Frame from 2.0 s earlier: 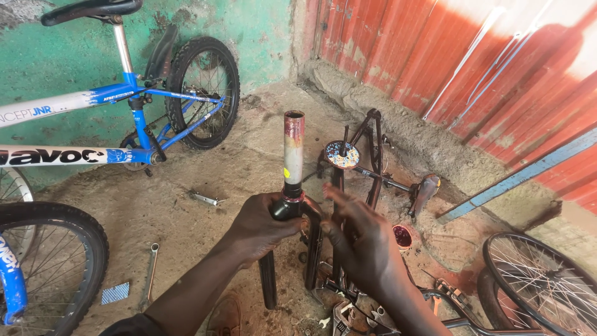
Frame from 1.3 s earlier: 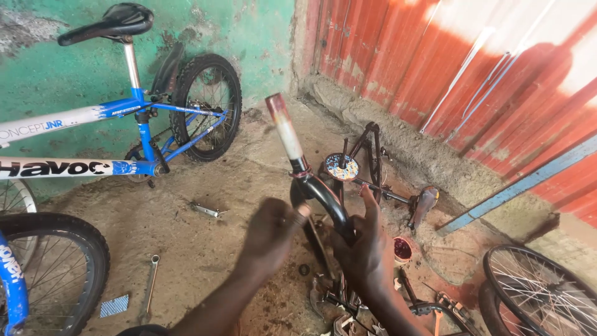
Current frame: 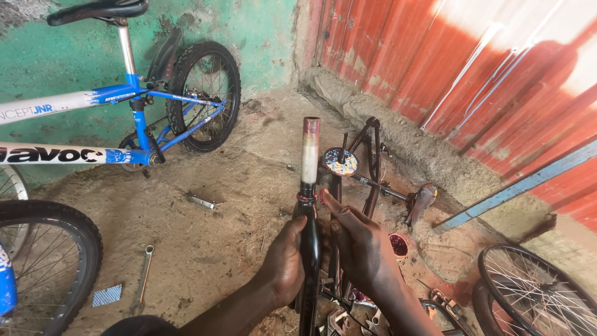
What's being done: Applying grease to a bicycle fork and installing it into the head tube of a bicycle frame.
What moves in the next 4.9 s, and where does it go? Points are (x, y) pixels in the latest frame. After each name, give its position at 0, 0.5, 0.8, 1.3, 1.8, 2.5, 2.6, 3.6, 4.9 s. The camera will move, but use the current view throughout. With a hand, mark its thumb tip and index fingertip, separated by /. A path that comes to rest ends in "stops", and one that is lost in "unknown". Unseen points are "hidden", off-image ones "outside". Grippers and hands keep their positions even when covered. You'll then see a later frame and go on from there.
left hand: (302, 215)/(324, 229) (315, 230)/(327, 221) (313, 227)/(327, 226) (317, 223)/(330, 224) (320, 227)/(329, 232) (321, 230)/(322, 227) (320, 230)/(324, 225) (325, 233)/(321, 218) (321, 231)/(317, 216)
right hand: (335, 228)/(325, 195) (332, 229)/(326, 194) (338, 227)/(327, 201) (335, 232)/(329, 199) (333, 231)/(328, 199) (347, 234)/(332, 210) (348, 235)/(332, 213) (335, 238)/(330, 217) (349, 224)/(348, 196)

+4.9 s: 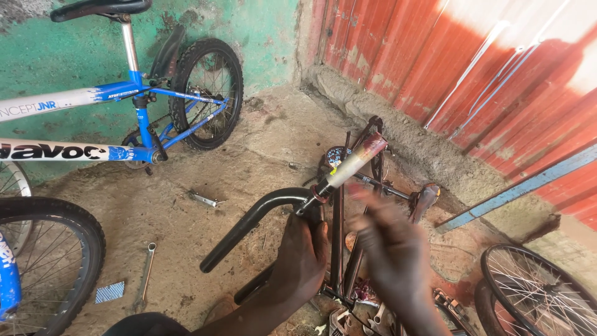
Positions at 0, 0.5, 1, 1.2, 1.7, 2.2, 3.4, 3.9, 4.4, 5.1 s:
black bicycle fork with silver steerer tube: (309, 205) (303, 215) (289, 197) (293, 198) (305, 205) (317, 219) (315, 215) (317, 215) (314, 211) (311, 207)
metal headset bearing ring: hidden (387, 204) (387, 195) (387, 191) (429, 181) (413, 183) (329, 209) (329, 210) (326, 205) (316, 195)
left hand: (324, 229)/(320, 214) (310, 217)/(323, 220) (292, 206)/(312, 194) (298, 212)/(310, 199) (328, 232)/(325, 220) (335, 248)/(327, 230) (336, 244)/(330, 223) (335, 246)/(328, 228) (332, 241)/(328, 222) (331, 225)/(332, 219)
right hand: (353, 222)/(352, 194) (386, 210)/(393, 188) (387, 210)/(395, 177) (386, 204)/(397, 170) (429, 200)/(446, 150) (417, 200)/(427, 153) (339, 224)/(348, 189) (336, 226)/(349, 188) (338, 222)/(358, 170) (339, 222)/(324, 197)

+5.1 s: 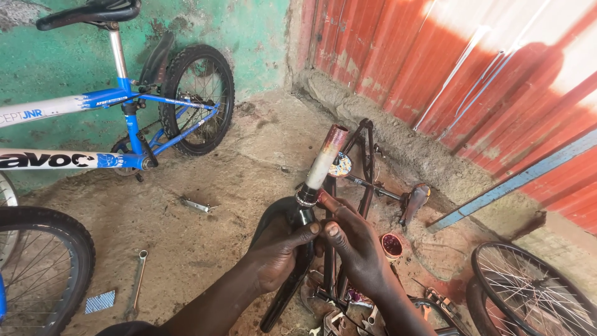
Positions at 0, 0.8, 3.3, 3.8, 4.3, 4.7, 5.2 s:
black bicycle fork with silver steerer tube: (300, 211) (299, 210) (301, 228) (309, 240) (298, 215) (300, 204) (300, 213)
metal headset bearing ring: (305, 199) (305, 196) (301, 215) (310, 227) (296, 200) (315, 201) (324, 212)
left hand: (320, 228)/(322, 222) (320, 229)/(321, 215) (313, 249)/(310, 242) (316, 263)/(319, 249) (308, 232)/(313, 216) (316, 221)/(312, 210) (301, 220)/(307, 211)
right hand: (327, 225)/(313, 200) (317, 235)/(315, 203) (349, 235)/(315, 196) (394, 228)/(320, 216) (368, 253)/(311, 215) (353, 235)/(355, 205) (329, 230)/(333, 199)

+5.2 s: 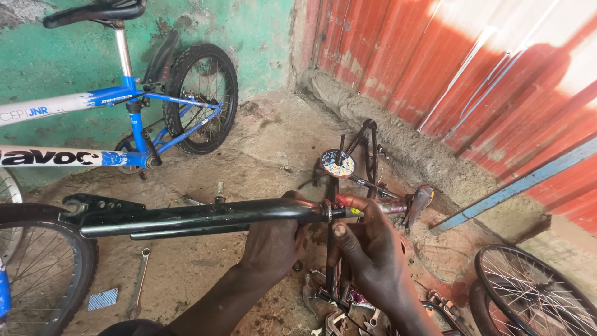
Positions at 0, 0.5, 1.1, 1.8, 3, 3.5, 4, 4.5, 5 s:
black bicycle fork with silver steerer tube: (303, 212) (306, 217) (303, 208) (303, 209) (300, 204) (294, 200) (299, 205) stops
metal headset bearing ring: (327, 211) (330, 216) (324, 208) (325, 211) (316, 206) (309, 198) (316, 205) (311, 195) (311, 196)
left hand: (304, 219)/(310, 210) (307, 221)/(308, 213) (305, 221)/(311, 213) (304, 221)/(310, 213) (300, 231)/(291, 222) (303, 227)/(302, 217) (310, 235)/(297, 228) (315, 234)/(305, 227) (316, 232)/(310, 224)
right hand: (333, 229)/(336, 199) (343, 219)/(333, 206) (319, 244)/(325, 198) (327, 233)/(329, 198) (339, 227)/(322, 199) (310, 247)/(323, 205) (315, 241)/(321, 205) (319, 245)/(323, 204) (323, 247)/(325, 199)

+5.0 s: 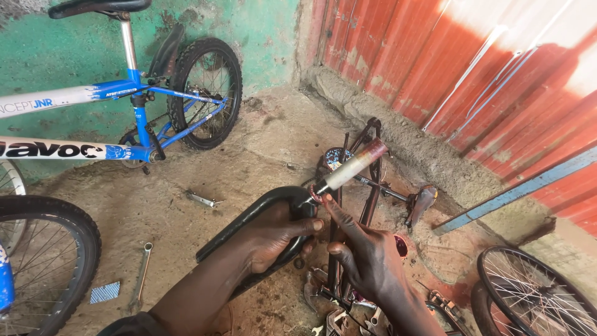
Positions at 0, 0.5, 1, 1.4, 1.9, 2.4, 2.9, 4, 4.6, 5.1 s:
black bicycle fork with silver steerer tube: (301, 202) (302, 202) (302, 201) (305, 205) (308, 208) (303, 206) (304, 208) (295, 208) (297, 214) (298, 226)
metal headset bearing ring: (315, 193) (313, 192) (312, 191) (315, 194) (318, 198) (317, 199) (319, 200) (311, 205) (313, 214) (315, 235)
left hand: (319, 230)/(313, 221) (317, 224)/(319, 212) (317, 226)/(314, 223) (324, 228)/(323, 221) (326, 231)/(323, 232) (321, 232)/(315, 231) (323, 235)/(308, 234) (303, 237)/(286, 225) (307, 244)/(292, 235) (294, 254)/(290, 238)
right hand: (327, 244)/(329, 197) (349, 238)/(328, 200) (390, 221)/(336, 188) (344, 256)/(322, 201) (323, 251)/(324, 192) (417, 206)/(322, 194) (399, 205)/(312, 199) (303, 255)/(320, 206) (315, 256)/(319, 206) (326, 251)/(314, 228)

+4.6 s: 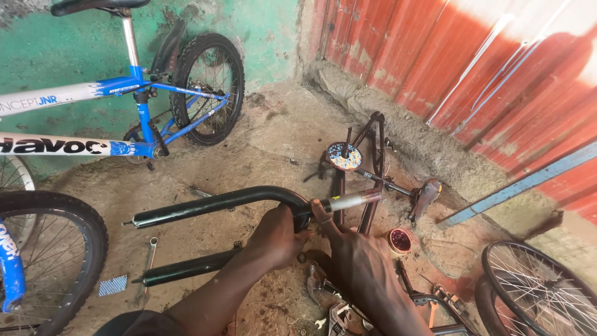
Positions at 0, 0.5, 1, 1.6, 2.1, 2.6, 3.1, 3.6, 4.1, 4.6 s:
black bicycle fork with silver steerer tube: (298, 208) (300, 220) (283, 215) (238, 266) (220, 279) (226, 283) (242, 284) (255, 285) (258, 288) (260, 290)
metal headset bearing ring: (314, 208) (317, 229) (296, 210) (241, 254) (228, 274) (235, 280) (253, 281) (268, 283) (271, 286) (273, 288)
left hand: (308, 238)/(293, 230) (296, 248)/(292, 232) (298, 235)/(297, 223) (251, 278)/(249, 257) (237, 296)/(238, 287) (241, 299)/(236, 289) (254, 297)/(248, 292) (264, 300)/(259, 291) (267, 303)/(261, 293) (269, 305)/(261, 295)
right hand: (316, 249)/(320, 200) (327, 245)/(315, 222) (434, 242)/(425, 214) (393, 278)/(387, 247) (386, 266)/(380, 234) (377, 257)/(374, 244) (331, 301)/(318, 294) (327, 327)/(312, 307) (326, 327)/(317, 314) (329, 332)/(318, 312)

